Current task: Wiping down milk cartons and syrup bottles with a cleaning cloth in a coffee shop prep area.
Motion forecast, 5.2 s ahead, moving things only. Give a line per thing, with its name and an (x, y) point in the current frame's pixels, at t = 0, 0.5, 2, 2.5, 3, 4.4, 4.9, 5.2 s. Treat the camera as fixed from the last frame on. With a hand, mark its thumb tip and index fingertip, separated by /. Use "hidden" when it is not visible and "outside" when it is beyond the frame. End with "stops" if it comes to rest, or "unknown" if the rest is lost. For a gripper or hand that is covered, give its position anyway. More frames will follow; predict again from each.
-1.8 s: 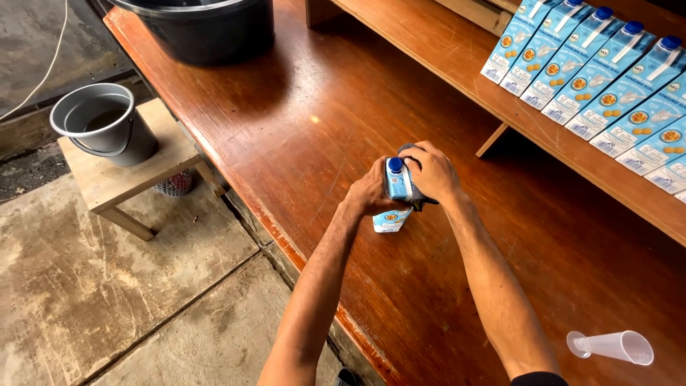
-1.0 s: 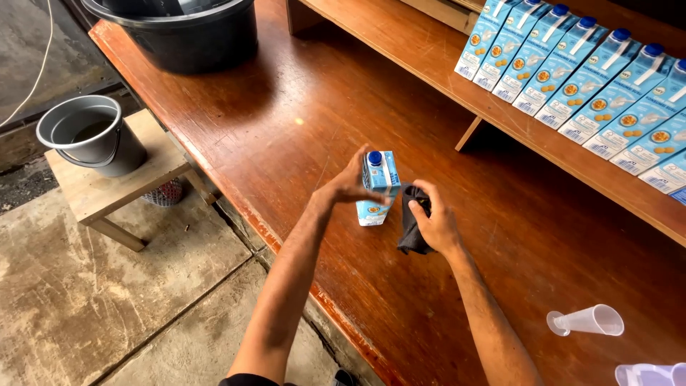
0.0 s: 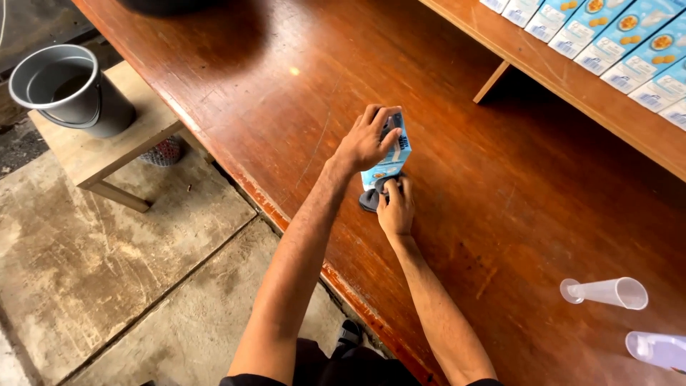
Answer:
light blue milk carton with blue cap: (386, 153) (386, 154) (402, 141) stops
dark gray cleaning cloth: (377, 194) (382, 201) (328, 205) (177, 283) (83, 382) outside outside (101, 380)
left hand: (399, 132)/(400, 109) (397, 130)/(397, 109) (331, 205)/(323, 189) (167, 279)/(166, 258) (61, 379)/(56, 359) outside outside (47, 375)/(6, 356)
right hand: (384, 187)/(387, 193) (388, 187)/(396, 178) (329, 183)/(326, 167) (189, 286)/(167, 273) outside/(40, 385) outside outside outside/(73, 363)

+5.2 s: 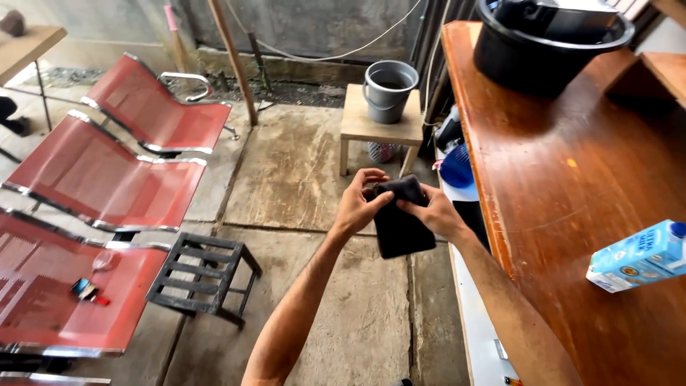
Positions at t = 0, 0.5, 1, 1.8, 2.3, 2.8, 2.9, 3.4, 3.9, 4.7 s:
light blue milk carton with blue cap: (639, 258) (639, 258) (639, 258) (636, 270) (639, 271) (638, 271) (638, 272) (640, 257) (580, 239) (573, 246)
dark gray cleaning cloth: (402, 218) (485, 216) (612, 243) (665, 259) (665, 240) (669, 261) (670, 267) (661, 267) (586, 253) (596, 261)
left hand: (392, 195)/(384, 174) (479, 188)/(472, 188) (616, 201)/(597, 197) (667, 230)/(662, 224) (668, 231)/(661, 225) (668, 235)/(662, 231) (669, 236)/(663, 233) (672, 232)/(657, 222) (610, 227)/(569, 210) (578, 225)/(555, 212)
right hand: (393, 202)/(401, 200) (484, 212)/(486, 202) (662, 221)/(618, 217) (683, 238)/outside (679, 221)/outside (685, 241)/outside (685, 249)/outside outside (597, 229)/(598, 230) (614, 247)/(608, 246)

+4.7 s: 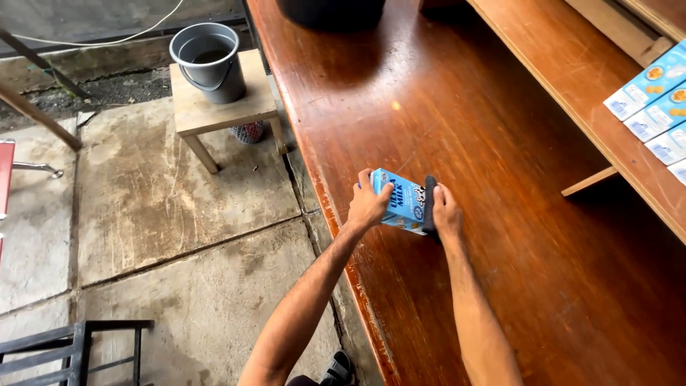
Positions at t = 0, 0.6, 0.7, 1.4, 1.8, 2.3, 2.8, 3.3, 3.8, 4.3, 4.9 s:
light blue milk carton with blue cap: (400, 204) (422, 195) (423, 195) (424, 196) (432, 191) (437, 195) (437, 191) (446, 200) (427, 218) (400, 226) (406, 221)
dark gray cleaning cloth: (430, 206) (419, 196) (419, 190) (441, 207) (433, 204) (440, 189) (436, 207) (457, 203) (436, 240) (409, 219) (435, 242)
left hand: (390, 185)/(372, 174) (416, 154)/(403, 158) (423, 155)/(405, 158) (417, 158)/(403, 159) (448, 156)/(431, 156) (454, 150)/(436, 153) (462, 152)/(443, 150) (451, 195)/(447, 160) (420, 227)/(410, 164) (405, 237)/(406, 203) (403, 236)/(402, 201)
right hand: (438, 187)/(438, 185) (422, 186)/(423, 163) (423, 174)/(425, 152) (446, 197)/(452, 191) (443, 197)/(446, 175) (448, 171)/(453, 149) (445, 196)/(445, 173) (461, 186)/(463, 179) (451, 227)/(465, 218) (409, 189)/(406, 171) (449, 226)/(450, 222)

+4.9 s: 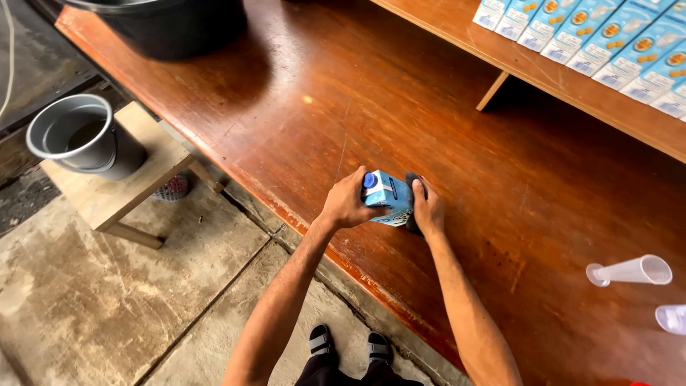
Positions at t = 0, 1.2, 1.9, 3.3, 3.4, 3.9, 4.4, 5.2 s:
light blue milk carton with blue cap: (387, 198) (378, 192) (372, 188) (465, 234) (464, 233) (462, 232) (473, 224) (463, 225)
dark gray cleaning cloth: (413, 200) (382, 190) (412, 195) (497, 205) (500, 202) (501, 225) (493, 238) (513, 241)
left hand: (390, 212)/(372, 182) (382, 207)/(370, 178) (369, 191)/(352, 169) (481, 224)/(474, 201) (484, 226)/(479, 202) (466, 233)/(476, 189) (466, 250)/(481, 203) (465, 245)/(460, 202)
right hand: (418, 181)/(416, 178) (381, 159)/(373, 149) (420, 172)/(421, 178) (483, 197)/(497, 181) (493, 191)/(498, 178) (489, 175)/(494, 187) (486, 233)/(491, 213) (479, 190)/(498, 192)

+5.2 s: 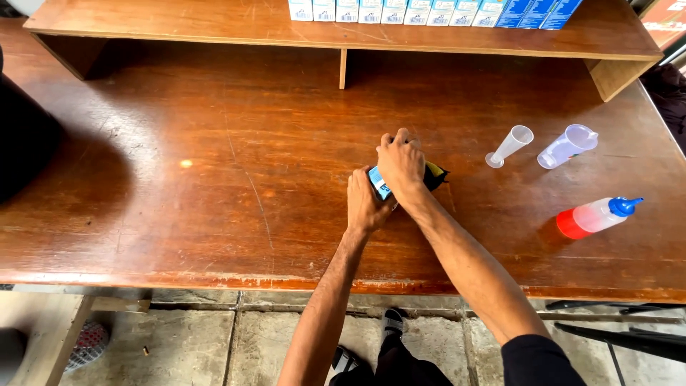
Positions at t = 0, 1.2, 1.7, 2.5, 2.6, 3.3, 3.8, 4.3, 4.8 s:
light blue milk carton with blue cap: (385, 184) (374, 195) (384, 187) (389, 189) (393, 186) (384, 193) (381, 196) (381, 196) (376, 199)
dark gray cleaning cloth: (426, 172) (384, 173) (411, 180) (422, 207) (435, 198) (431, 187) (409, 186) (412, 187) (395, 198)
left hand: (396, 198)/(371, 168) (385, 204)/(365, 177) (392, 202)/(368, 180) (401, 210)/(374, 176) (409, 203)/(382, 167) (388, 173)/(385, 173) (381, 176)/(384, 176) (382, 183)/(384, 179) (375, 179)/(387, 179)
right hand: (378, 150)/(391, 143) (361, 176)/(356, 167) (397, 180)/(394, 170) (405, 184)/(400, 177) (431, 164)/(426, 153) (414, 172)/(416, 154) (394, 184)/(399, 168) (399, 178)/(406, 166) (381, 193)/(385, 182)

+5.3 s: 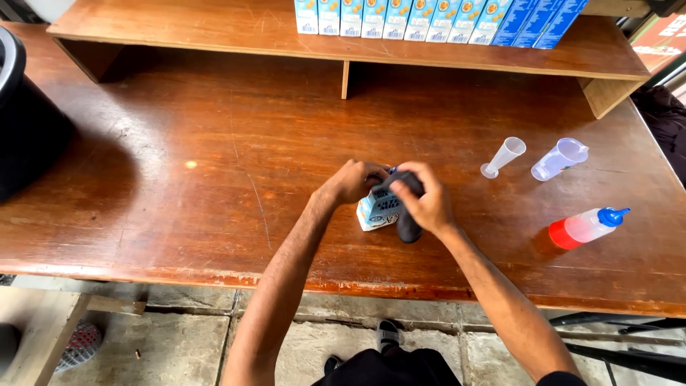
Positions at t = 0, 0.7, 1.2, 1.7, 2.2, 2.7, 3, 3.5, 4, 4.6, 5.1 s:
light blue milk carton with blue cap: (379, 203) (389, 201) (397, 193) (390, 197) (398, 182) (378, 199) (377, 197) (368, 194) (368, 203) (370, 198) (358, 206)
dark gray cleaning cloth: (406, 206) (407, 186) (411, 205) (400, 233) (418, 158) (372, 180) (385, 184) (396, 207) (383, 185) (371, 173) (371, 214)
left hand: (380, 181)/(390, 179) (390, 174)/(384, 179) (392, 172)/(387, 174) (387, 168)/(383, 172) (421, 176)/(369, 159) (395, 196)/(350, 175) (400, 198)/(352, 176) (379, 199)/(346, 163) (375, 207)/(357, 184) (378, 206)/(364, 184) (351, 211)/(349, 190)
right hand: (393, 183)/(400, 166) (399, 149)/(398, 161) (397, 157)/(398, 160) (395, 198)/(394, 204) (419, 120)/(417, 120) (351, 172)/(342, 165) (342, 164)/(339, 164) (385, 184)/(371, 177) (364, 179)/(356, 168) (344, 157)/(341, 162) (356, 187)/(348, 188)

